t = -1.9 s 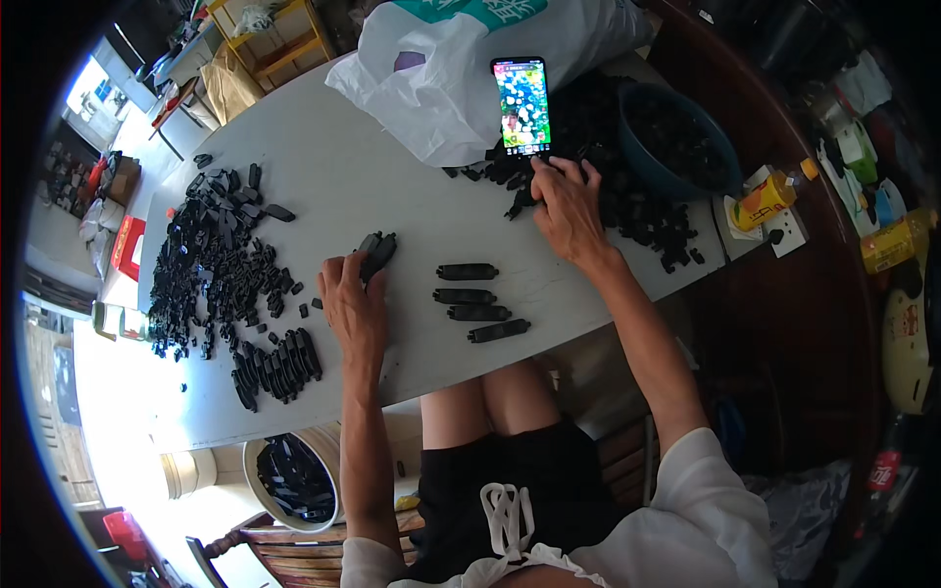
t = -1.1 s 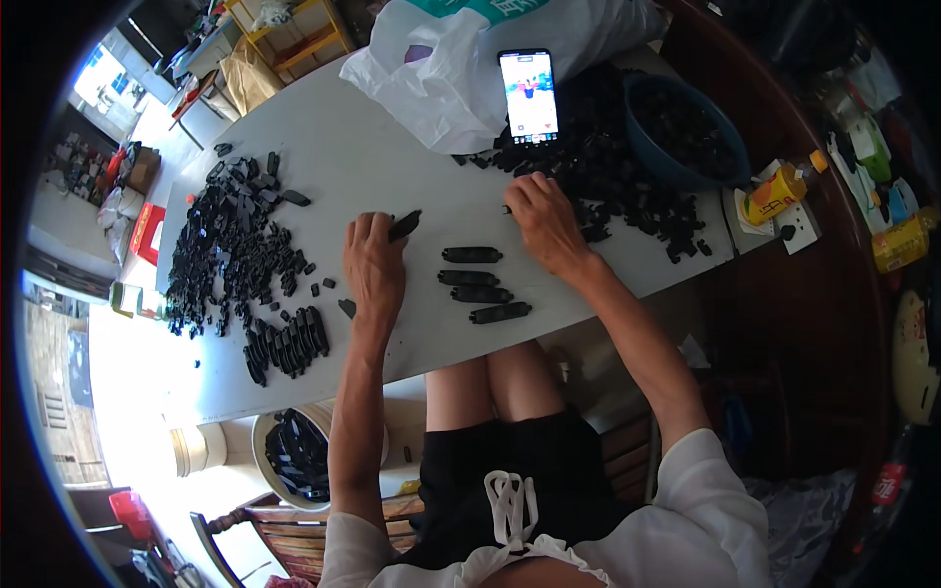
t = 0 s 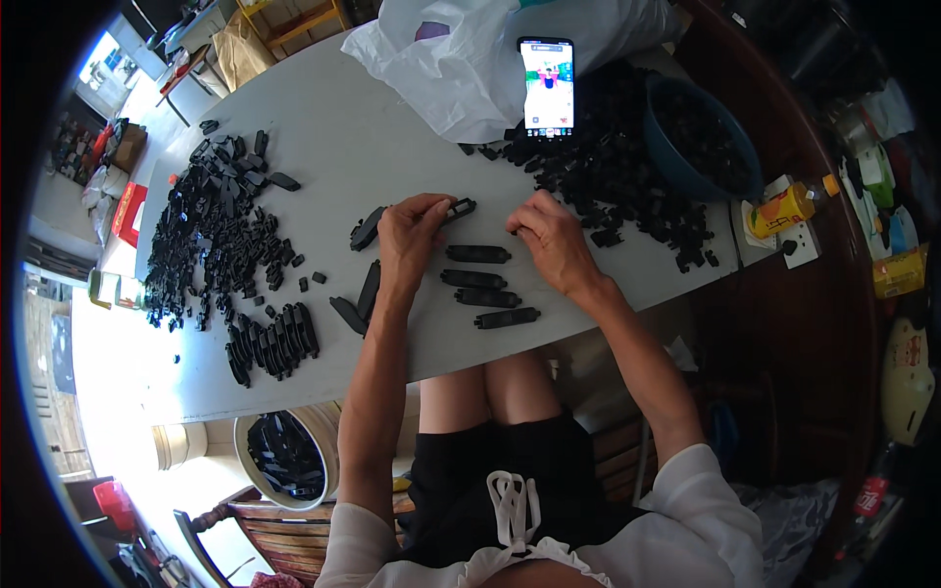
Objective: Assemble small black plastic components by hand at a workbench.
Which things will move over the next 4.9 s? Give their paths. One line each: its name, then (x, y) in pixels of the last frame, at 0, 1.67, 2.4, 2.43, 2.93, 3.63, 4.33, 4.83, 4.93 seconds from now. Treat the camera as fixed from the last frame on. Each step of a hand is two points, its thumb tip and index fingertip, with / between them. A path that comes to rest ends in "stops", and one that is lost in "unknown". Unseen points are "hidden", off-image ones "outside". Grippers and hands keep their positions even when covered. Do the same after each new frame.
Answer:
long black plastic housing: (454, 212) (474, 222) (474, 224) (473, 224) (468, 226) (457, 226) (458, 230) (477, 233) (476, 233)
small black plastic insert: (513, 229) hidden (506, 219) (506, 218) (479, 214) hidden hidden hidden hidden
left hand: (446, 206)/(452, 200) (456, 240)/(454, 211) (461, 239)/(454, 216) (462, 239)/(455, 216) (464, 240)/(458, 216) (460, 241)/(453, 218) stops
right hand: (524, 225)/(512, 224) (542, 234)/(544, 223) (509, 224)/(502, 218) (508, 221)/(502, 216) (486, 208)/(487, 202) (485, 218)/(482, 215) (478, 219)/(471, 220) (578, 192)/(584, 196) (577, 194)/(581, 198)

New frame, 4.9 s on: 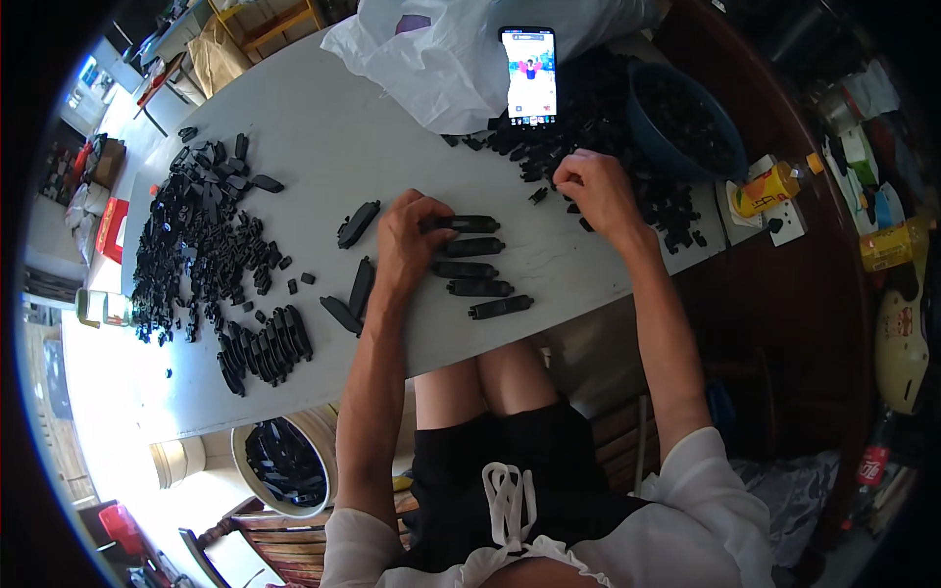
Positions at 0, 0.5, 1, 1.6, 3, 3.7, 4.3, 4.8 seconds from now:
long black plastic housing: (359, 223) (359, 223) (365, 209) (438, 190) (449, 206) (451, 205) (448, 204) (444, 201)
small black plastic insert: (538, 194) (536, 195) (522, 184) (506, 196) (453, 200) hidden hidden hidden
left hand: (447, 236)/(446, 214) (452, 234)/(448, 211) (364, 218)/(359, 207) (438, 206)/(431, 174) (441, 217)/(438, 196) (443, 216)/(440, 195) (434, 215)/(430, 195) (430, 216)/(426, 199)
right hand: (565, 180)/(569, 183) (546, 191)/(543, 186) (523, 190)/(514, 175) (506, 203)/(504, 192) (461, 197)/(460, 190) (535, 163)/(541, 162) (595, 223)/(598, 207) (683, 137)/(692, 125)

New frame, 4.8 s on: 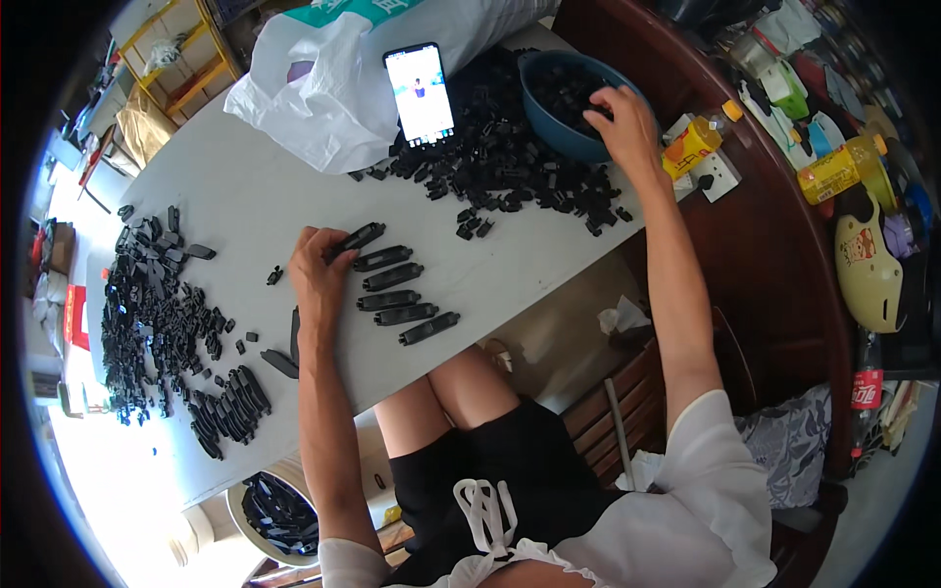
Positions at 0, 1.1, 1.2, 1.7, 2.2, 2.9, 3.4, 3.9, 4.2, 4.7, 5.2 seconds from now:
handful of small black plastic parts: (600, 113) (569, 100) (575, 89) (530, 176) (496, 209) (489, 221) (489, 221) (489, 221) (489, 221) (489, 221) hidden
small black plastic insert: hidden hidden hidden hidden hidden hidden hidden hidden hidden (496, 176) (431, 204)
right hand: (586, 117)/(593, 103) (576, 108)/(565, 90) (577, 101)/(569, 80) (535, 180)/(526, 164) (492, 214)/(492, 190) (487, 174)/(486, 169) (500, 166)/(486, 159) (488, 151)/(487, 163) (485, 152)/(503, 171) (492, 176)/(488, 171) (435, 196)/(415, 193)

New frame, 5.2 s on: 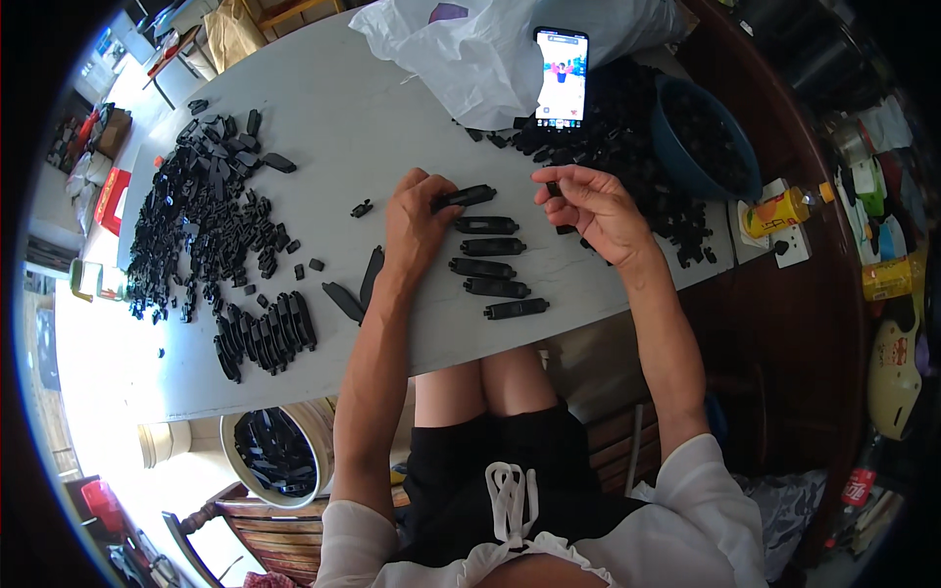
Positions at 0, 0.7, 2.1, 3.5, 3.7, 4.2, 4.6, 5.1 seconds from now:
long black plastic housing: (465, 197) (438, 202) (466, 197) stops
small black plastic insert: (553, 188) (467, 194) hidden hidden hidden hidden hidden hidden
small black plastic insert: hidden hidden (568, 212) (558, 198) (558, 199) (509, 196) (500, 195) (489, 195)
left hand: (456, 211)/(451, 191) (453, 214)/(445, 192) (453, 210)/(448, 189) (467, 232)/(465, 212) (466, 230)/(465, 211) (463, 234)/(461, 212) (454, 222)/(454, 206) (466, 232)/(462, 212)
right hand: (559, 182)/(539, 172) (467, 190)/(475, 191) (579, 212)/(576, 205) (564, 194)/(563, 199) (569, 194)/(565, 196) (514, 197)/(504, 195) (453, 200)/(450, 197) (487, 196)/(488, 190)

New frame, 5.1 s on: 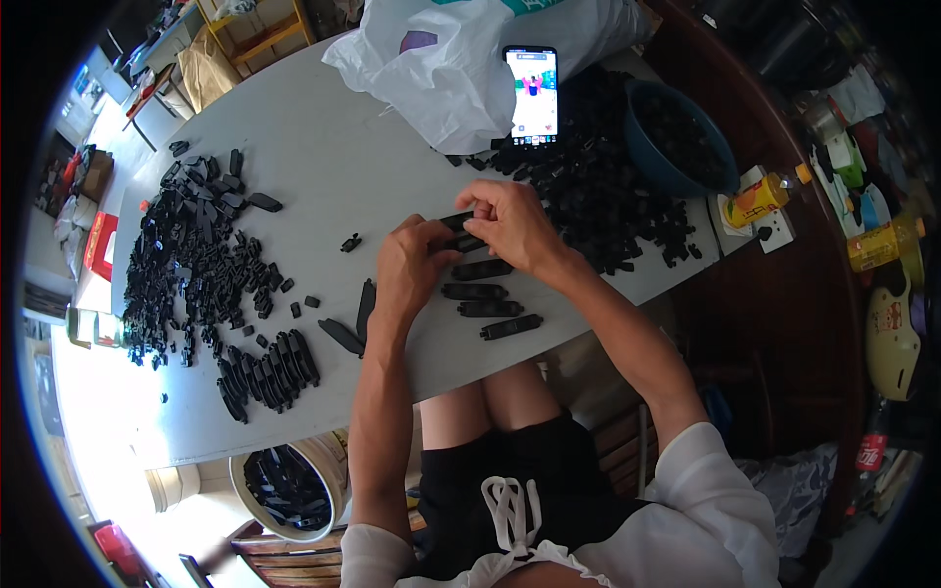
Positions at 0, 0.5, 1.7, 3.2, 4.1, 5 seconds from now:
long black plastic housing: (465, 243) (462, 242) (483, 259) stops
long black plastic housing: (366, 307) (366, 307) hidden (440, 220) (442, 224) (445, 226)
small black plastic insert: hidden hidden hidden (463, 194) (452, 217) hidden
left hand: (452, 256)/(446, 236) (453, 258)/(445, 235) (412, 247)/(411, 225) (429, 220)/(421, 204) (433, 236)/(431, 219) (434, 237)/(432, 220)
right hand: (469, 219)/(469, 213) (468, 232)/(477, 232) (488, 210)/(488, 205) (461, 200)/(461, 189) (463, 217)/(460, 210) (472, 211)/(463, 211)

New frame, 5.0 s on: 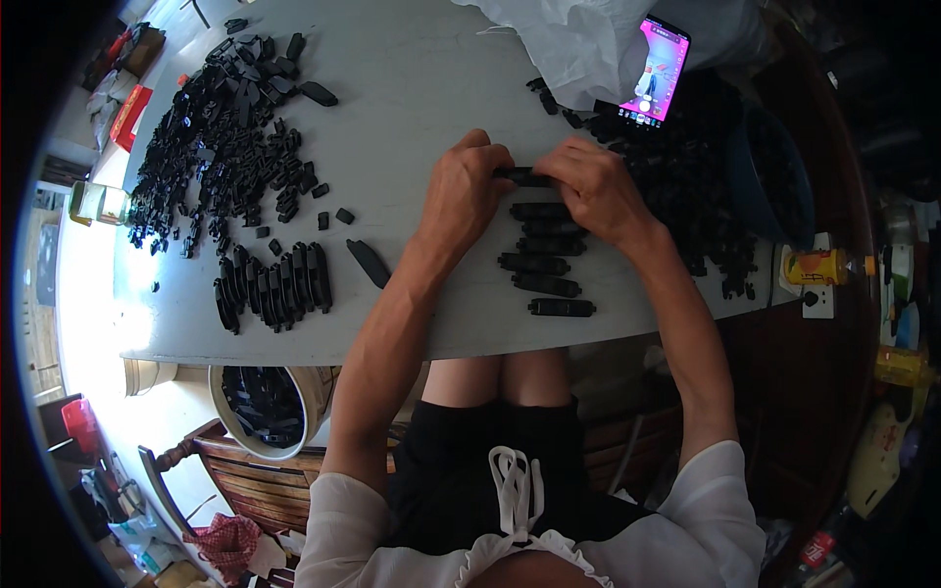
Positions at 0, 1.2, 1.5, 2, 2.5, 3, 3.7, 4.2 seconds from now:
right hand: (556, 169)/(548, 166) (614, 159)/(630, 169) (625, 155)/(643, 173) (638, 157)/(650, 170) (654, 191)/(660, 191) (641, 205)/(642, 205) (642, 259)/(649, 253) (641, 242)/(643, 246)

